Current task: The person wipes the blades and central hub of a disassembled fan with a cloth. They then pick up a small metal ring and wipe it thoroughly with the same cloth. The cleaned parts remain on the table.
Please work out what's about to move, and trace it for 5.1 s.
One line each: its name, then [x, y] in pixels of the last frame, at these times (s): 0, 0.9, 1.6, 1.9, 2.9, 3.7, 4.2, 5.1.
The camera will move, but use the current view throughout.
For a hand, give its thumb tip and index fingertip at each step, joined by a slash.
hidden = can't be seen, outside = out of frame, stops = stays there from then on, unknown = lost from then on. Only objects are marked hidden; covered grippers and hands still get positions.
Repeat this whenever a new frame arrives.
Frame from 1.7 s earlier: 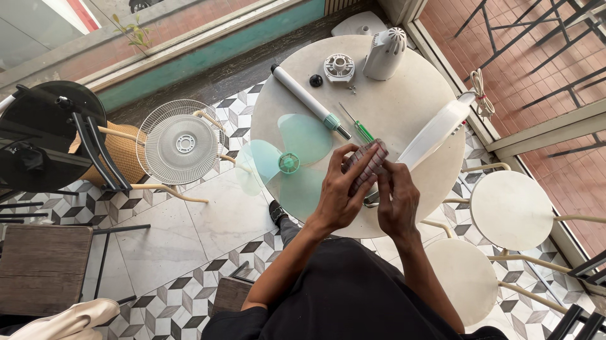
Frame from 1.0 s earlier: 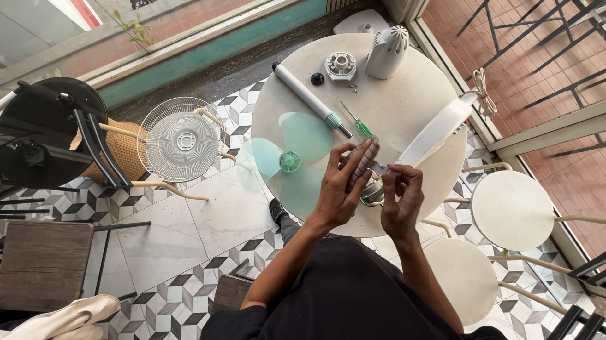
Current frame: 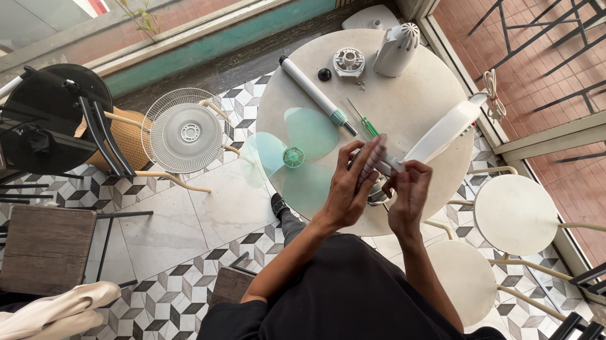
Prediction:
brown striped cloth: [371, 159] [375, 161] [366, 187] [371, 184] [388, 167] [385, 171] [378, 174] [386, 165]
small metal ring: [388, 165] [393, 158] [378, 164] [378, 173] [366, 177] [363, 174] [356, 166] [368, 177]
left hand: [374, 172]/[375, 140] [378, 177]/[375, 145] [369, 172]/[360, 145] [369, 169]/[375, 154] [363, 169]/[363, 172] [361, 165]/[360, 166] [352, 156]/[350, 160] [367, 169]/[360, 172]
right hand: [403, 172]/[405, 164] [404, 166]/[398, 154] [395, 161]/[391, 149] [399, 177]/[370, 166] [387, 181]/[390, 159] [385, 182]/[390, 157] [381, 182]/[385, 158] [384, 175]/[390, 152]

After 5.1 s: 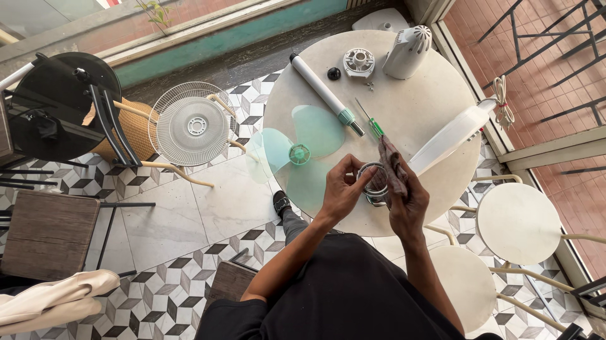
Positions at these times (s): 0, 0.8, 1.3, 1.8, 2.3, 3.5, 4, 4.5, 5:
brown striped cloth: [392, 167] [391, 167] [384, 171] [377, 176] [377, 174] [385, 169] [383, 166] stops
small metal ring: [373, 178] [372, 176] [363, 166] [356, 161] [359, 160] [364, 170] [362, 167] [369, 177] [366, 179]
left hand: [373, 170]/[366, 173] [371, 167]/[365, 171] [358, 156]/[354, 161] [350, 152]/[347, 158] [353, 150]/[347, 157] [358, 157]/[354, 165] [357, 156]/[353, 160] [369, 164]/[361, 163] [373, 168]/[368, 167]
right hand: [389, 177]/[397, 154] [388, 179]/[397, 153] [383, 181]/[393, 154] [380, 190]/[390, 161] [380, 186]/[391, 164] [384, 181]/[392, 160] [379, 179]/[389, 157] [380, 174]/[388, 157] [383, 178]/[392, 160]

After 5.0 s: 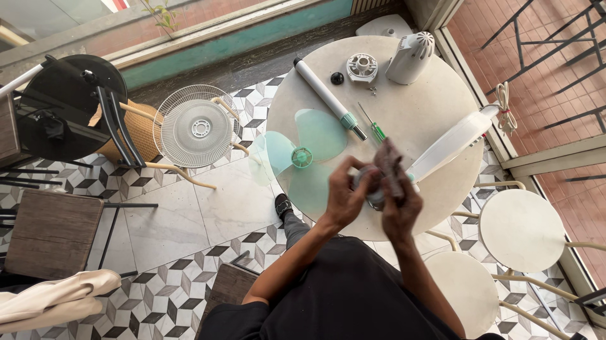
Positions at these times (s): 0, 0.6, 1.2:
left hand: [374, 171]/[369, 169] [363, 160]/[360, 159] [381, 172]/[376, 171]
right hand: [384, 181]/[393, 163] [391, 187]/[392, 172] [397, 177]/[393, 165]

